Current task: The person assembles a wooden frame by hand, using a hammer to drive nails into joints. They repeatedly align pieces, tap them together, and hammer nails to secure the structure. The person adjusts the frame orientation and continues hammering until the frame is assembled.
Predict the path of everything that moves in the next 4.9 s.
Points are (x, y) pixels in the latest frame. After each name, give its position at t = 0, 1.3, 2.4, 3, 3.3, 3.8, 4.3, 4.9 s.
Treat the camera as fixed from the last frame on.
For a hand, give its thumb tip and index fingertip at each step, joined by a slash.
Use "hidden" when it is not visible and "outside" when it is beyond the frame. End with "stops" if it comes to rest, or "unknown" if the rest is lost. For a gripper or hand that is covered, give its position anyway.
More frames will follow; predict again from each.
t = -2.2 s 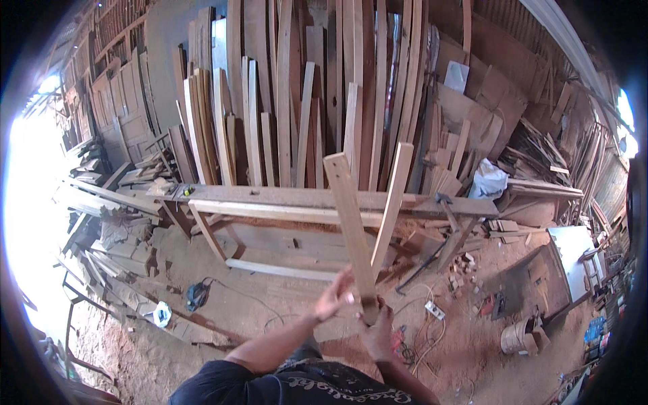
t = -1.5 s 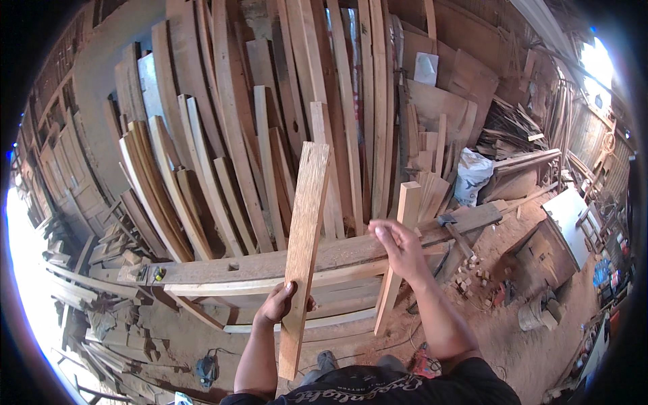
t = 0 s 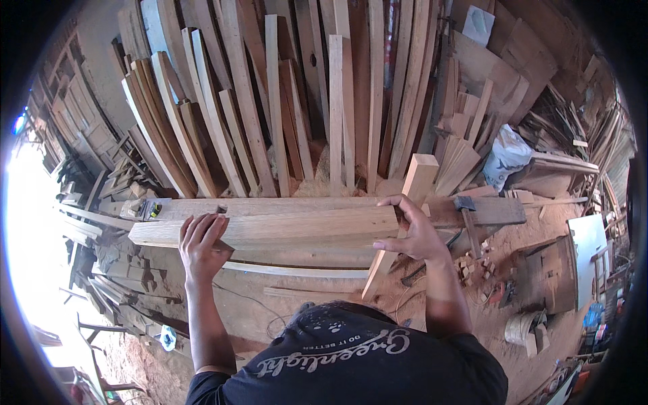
wooden plank: (261, 229) (278, 213) (266, 211) stops
left hand: (221, 237)/(222, 218) (284, 234)/(271, 210) (286, 328)/(287, 334) (237, 348)/(237, 350) (207, 355)/(209, 355) (200, 354)/(202, 354) (218, 322)/(219, 321) (323, 210)/(323, 209)
right hand: (377, 244)/(382, 204) (418, 232)/(415, 232) (345, 223)/(351, 204) (359, 327)/(365, 328) (365, 332)/(371, 334) (344, 344)/(346, 344) (353, 368)/(357, 370) (459, 270)/(465, 269)

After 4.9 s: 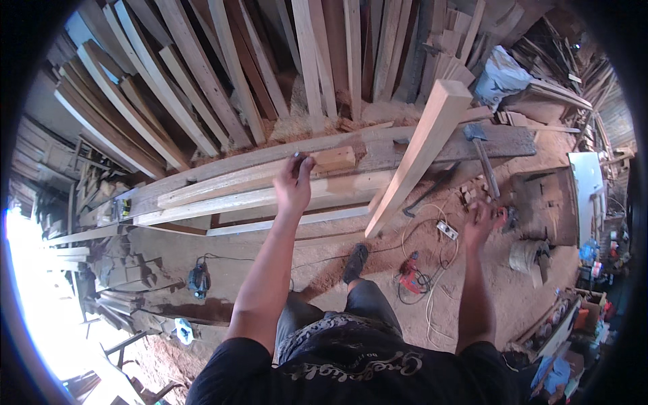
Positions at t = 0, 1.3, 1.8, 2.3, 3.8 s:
hammer with wooden handle: (480, 150) (384, 106) (397, 78) (388, 69) (367, 133)
metal nail: (298, 155) (339, 149) (349, 147) hidden hidden
left hand: (308, 160)/(308, 158) (345, 148)/(342, 145) (332, 171)/(318, 145) (328, 172)/(314, 149) (329, 172)/(317, 143)
right hand: (473, 206)/(479, 204) (379, 141)/(393, 110) (370, 106)/(396, 87) (370, 97)/(390, 82) (359, 154)/(374, 144)

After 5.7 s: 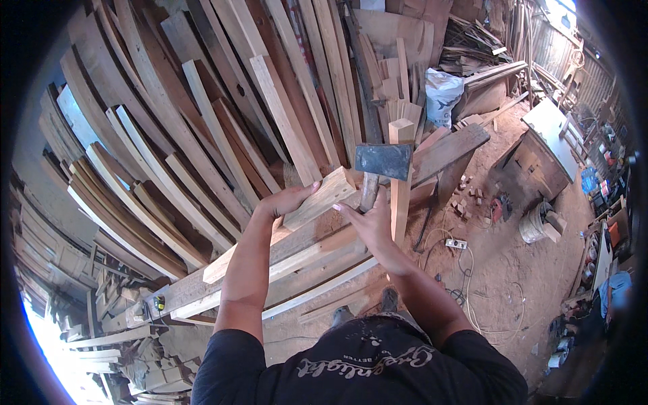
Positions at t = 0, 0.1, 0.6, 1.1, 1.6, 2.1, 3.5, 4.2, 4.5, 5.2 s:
wooden plank: (281, 223) (280, 226) (277, 248) (280, 249) (279, 252) (305, 277) (325, 240) (322, 195) (326, 165) (300, 166)
hammer with wooden handle: (375, 180) (374, 180) (363, 185) (354, 194) (361, 195) (391, 212) (357, 230) (446, 168) (449, 162) (440, 163)
left hand: (320, 183)/(316, 196) (322, 184)/(317, 197) (339, 223)/(321, 208) (341, 226)/(323, 210) (340, 223)/(323, 209) (337, 248)/(327, 223) (345, 213)/(317, 198) (326, 212)/(316, 214) (341, 171)/(307, 180) (330, 164)/(293, 168)
right hand: (343, 201)/(366, 182) (347, 195)/(369, 178) (367, 195)/(378, 190) (358, 203)/(367, 200) (363, 207)/(372, 203) (377, 230)/(389, 224) (335, 243)/(346, 221) (429, 186)/(430, 177) (442, 172)/(448, 165) (435, 167)/(440, 165)

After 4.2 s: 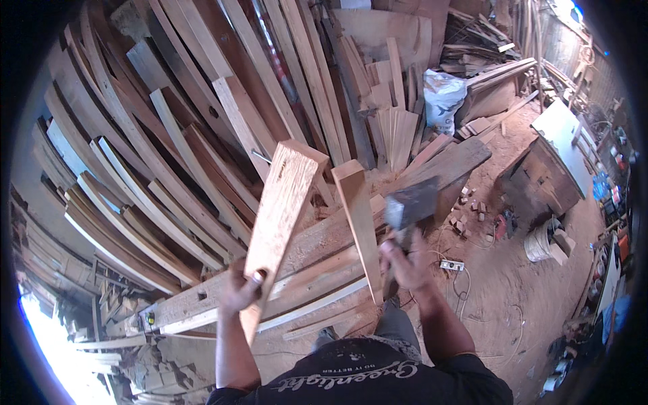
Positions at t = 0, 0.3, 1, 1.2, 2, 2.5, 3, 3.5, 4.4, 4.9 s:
wooden plank: (265, 248) (258, 223) (230, 227) (243, 257) (291, 297) (295, 290) (286, 277) (289, 283) (243, 237) (228, 221)
hammer with wooden handle: (404, 228) (433, 192) (426, 190) (421, 184) (322, 223) (333, 225) (344, 212) (372, 217) (418, 190) (418, 194)
left hand: (263, 272)/(263, 265) (270, 234)/(240, 240) (258, 226)/(229, 224) (254, 245)/(243, 254) (278, 305)/(295, 312) (283, 304)/(297, 311) (274, 295)/(293, 301) (277, 295)/(294, 296) (268, 238)/(238, 228) (199, 230)/(246, 217)
right hand: (384, 245)/(390, 230) (425, 203)/(434, 193) (420, 193)/(427, 190) (419, 187)/(422, 192) (329, 234)/(330, 221) (339, 238)/(341, 231) (340, 227)/(344, 214) (363, 216)/(366, 209) (415, 190)/(422, 184) (341, 229)/(338, 213)

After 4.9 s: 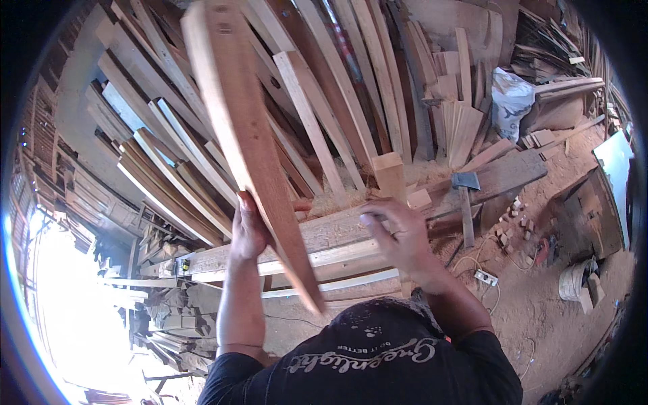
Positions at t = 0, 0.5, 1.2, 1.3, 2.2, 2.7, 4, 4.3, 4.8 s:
wooden plank: (265, 192) (211, 211) (185, 268) (184, 280) (175, 294) (190, 293) (188, 288) (199, 281) (250, 240)
left hand: (236, 197)/(284, 190) (185, 241)/(261, 204) (200, 266)/(229, 254) (208, 278)/(231, 262) (203, 296)/(216, 273) (225, 303)/(230, 268) (218, 304)/(232, 273) (223, 301)/(236, 268) (241, 269)/(274, 245)
right hand: (370, 217)/(371, 202) (303, 203)/(306, 175) (252, 228)/(252, 205) (246, 230)/(245, 211) (238, 241)/(230, 231) (241, 238)/(243, 231) (257, 230)/(268, 231) (255, 245)/(258, 238) (355, 215)/(356, 210)

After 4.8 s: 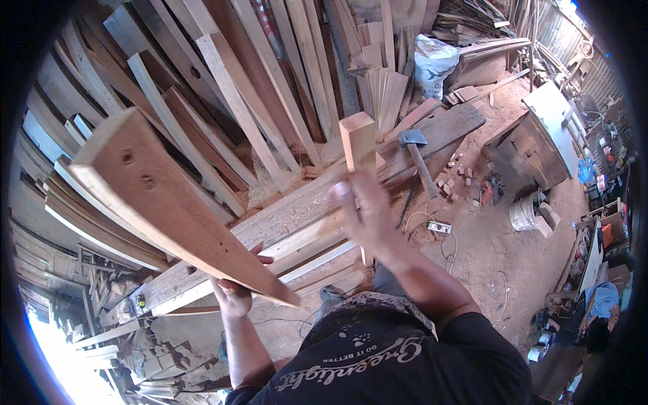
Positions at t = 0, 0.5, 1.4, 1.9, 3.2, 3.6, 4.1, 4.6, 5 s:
wooden plank: (215, 248) (235, 235) (224, 208) (257, 183) (229, 167) (233, 160) (241, 156) (245, 162) (250, 154)
metal nail: hidden (164, 165) (171, 126) (309, 110) hidden hidden (333, 86) (326, 90) (306, 95)
left hand: (218, 288)/(242, 246) (241, 270)/(235, 250) (235, 233)/(220, 236) (267, 205)/(226, 196) (212, 157)/(220, 156) (214, 152)/(224, 153) (201, 155)/(218, 154) (200, 162)/(211, 157) (192, 166)/(203, 155)
right hand: (335, 186)/(333, 181) (346, 155)/(338, 127) (366, 151)/(351, 124) (380, 143)/(368, 110) (363, 119)/(358, 98) (367, 134)/(370, 114) (358, 137)/(362, 115) (358, 135)/(359, 115) (351, 138)/(352, 123)

